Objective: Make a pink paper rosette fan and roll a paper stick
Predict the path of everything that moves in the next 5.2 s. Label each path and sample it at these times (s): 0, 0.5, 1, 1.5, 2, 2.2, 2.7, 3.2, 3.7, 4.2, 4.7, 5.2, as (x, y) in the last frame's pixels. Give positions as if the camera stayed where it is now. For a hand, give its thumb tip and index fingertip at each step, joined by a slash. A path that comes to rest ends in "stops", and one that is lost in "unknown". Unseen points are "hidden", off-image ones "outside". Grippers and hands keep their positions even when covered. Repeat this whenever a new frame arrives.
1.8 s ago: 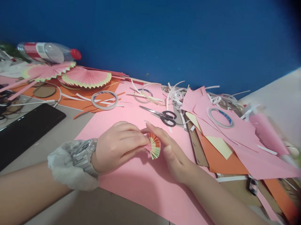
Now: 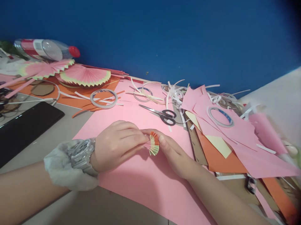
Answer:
pink pleated paper rosette with orange and yellow rim: (152, 144) (149, 136) (151, 135) (153, 134) (153, 132) (154, 135) (156, 137) (155, 135) (151, 129) (153, 132) (152, 136) (157, 139)
left hand: (146, 144)/(149, 142) (144, 139)/(145, 136) (145, 138)/(147, 130) (143, 137)/(147, 133) (142, 135)/(148, 130) (141, 136)/(149, 131) (143, 138)/(151, 134) (142, 136)/(149, 129) (143, 134)/(146, 126) (145, 137)/(149, 132) (145, 139)/(147, 131) (145, 141)/(149, 137)
right hand: (159, 135)/(139, 129) (145, 147)/(146, 122) (149, 143)/(153, 129) (150, 142)/(152, 119) (152, 145)/(155, 112) (151, 149)/(154, 114) (167, 137)/(154, 115) (159, 143)/(147, 119) (158, 136)/(150, 134) (151, 146)/(160, 115) (152, 140)/(155, 132) (149, 144)/(155, 119)

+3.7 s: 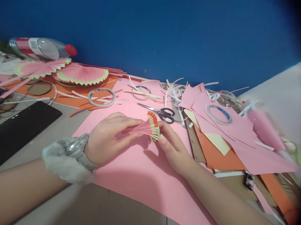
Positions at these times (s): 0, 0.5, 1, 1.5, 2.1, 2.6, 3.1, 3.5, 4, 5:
pink pleated paper rosette with orange and yellow rim: (148, 128) (150, 131) (149, 134) (155, 138) (152, 137) (153, 138) (155, 136) (158, 144) (158, 149) (151, 131)
left hand: (141, 132)/(143, 124) (142, 135)/(146, 130) (142, 137)/(144, 129) (142, 140)/(147, 135) (140, 135)/(143, 133) (141, 138)/(142, 135) (141, 140)/(144, 136) (139, 144)/(146, 140) (137, 144)/(146, 149) (138, 133)/(140, 129)
right hand: (155, 134)/(147, 132) (148, 144)/(157, 113) (150, 138)/(152, 130) (146, 143)/(152, 117) (150, 139)/(151, 134) (150, 140)/(152, 135) (143, 154)/(158, 112) (168, 128)/(154, 132) (162, 125)/(157, 142) (145, 155)/(157, 107)

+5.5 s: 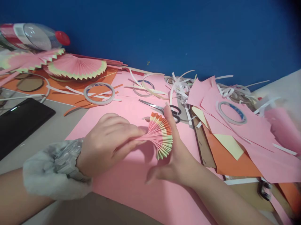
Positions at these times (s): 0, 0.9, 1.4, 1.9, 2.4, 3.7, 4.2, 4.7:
pink pleated paper rosette with orange and yellow rim: (158, 136) (158, 145) (158, 147) (157, 137) (164, 132) (155, 116) (156, 120) (167, 164)
left hand: (142, 139)/(144, 134) (143, 147)/(146, 141) (143, 149)/(148, 147) (144, 142)/(145, 132) (144, 137)/(145, 128) (136, 125)/(135, 121) (136, 125)/(136, 122) (147, 158)/(147, 150)
right hand: (146, 177)/(168, 105) (145, 186)/(166, 108) (143, 184)/(164, 107) (173, 144)/(167, 109) (182, 129)/(171, 106) (152, 139)/(151, 146) (145, 154)/(146, 156) (171, 126)/(169, 142)

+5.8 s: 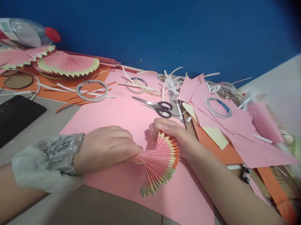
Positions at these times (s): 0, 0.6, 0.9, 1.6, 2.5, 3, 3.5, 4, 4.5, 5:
pink pleated paper rosette with orange and yellow rim: (159, 161) (158, 160) (159, 167) (144, 114) (126, 122) (142, 103) (142, 102) (143, 104) (141, 112) (137, 113)
left hand: (138, 155)/(140, 153) (140, 158)/(139, 154) (138, 159)/(139, 156) (134, 128)/(128, 108) (89, 79)/(112, 94) (125, 103)/(121, 102) (129, 110)/(127, 118) (132, 115)/(128, 125) (127, 110)/(118, 90) (128, 125)/(125, 122)
right hand: (158, 126)/(165, 136) (155, 123)/(163, 131) (162, 115)/(169, 130) (153, 121)/(144, 124) (145, 134)/(146, 131) (169, 108)/(168, 111) (170, 108)/(163, 101) (158, 114)/(168, 95) (163, 111)/(165, 100) (150, 124)/(154, 113)

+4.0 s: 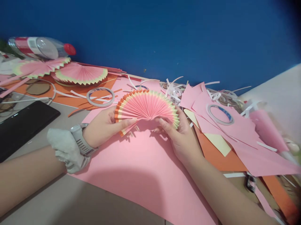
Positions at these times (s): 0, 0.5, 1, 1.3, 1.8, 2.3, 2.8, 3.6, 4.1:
pink pleated paper rosette with orange and yellow rim: (148, 110) (145, 117) (142, 118) (141, 118) (139, 119) (136, 121) (136, 124) (129, 131) (126, 136)
left hand: (138, 120)/(133, 129) (133, 116)/(125, 97) (133, 129)/(130, 126) (132, 128)/(131, 128) (134, 130)/(130, 132) (128, 139)/(124, 146) (132, 137)/(127, 147) (137, 140)/(135, 136) (128, 111)/(128, 114)
right hand: (161, 120)/(171, 102) (166, 117)/(168, 106) (154, 128)/(158, 118) (153, 130)/(153, 128) (150, 132)/(151, 133) (148, 134)/(150, 140) (146, 141)/(144, 146) (138, 149)/(137, 142) (144, 136)/(147, 138)

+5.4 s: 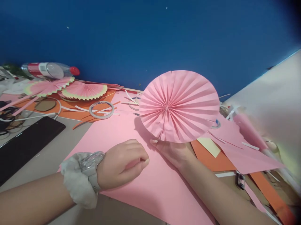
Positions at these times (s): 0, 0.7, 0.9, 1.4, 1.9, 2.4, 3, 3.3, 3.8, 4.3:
pink pleated paper rosette with orange and yellow rim: (175, 107) (140, 122) (142, 120) (140, 121) (133, 117) (133, 115) (138, 116) (168, 99) (146, 109) (138, 121)
left hand: (145, 162)/(147, 169) (151, 178)/(146, 176) (150, 177)/(146, 176) (149, 179)/(157, 147) (143, 143)/(156, 140) (145, 146)/(155, 134) (148, 163)/(153, 140) (151, 172)/(161, 158) (150, 175)/(159, 162) (154, 178)/(162, 168)
right hand: (164, 125)/(161, 126) (154, 138)/(159, 144) (155, 137)/(160, 142) (155, 138)/(161, 142) (148, 141)/(153, 134) (151, 136)/(156, 135) (156, 131)/(159, 134) (168, 121)/(168, 125) (160, 126)/(163, 130) (155, 129)/(161, 125)

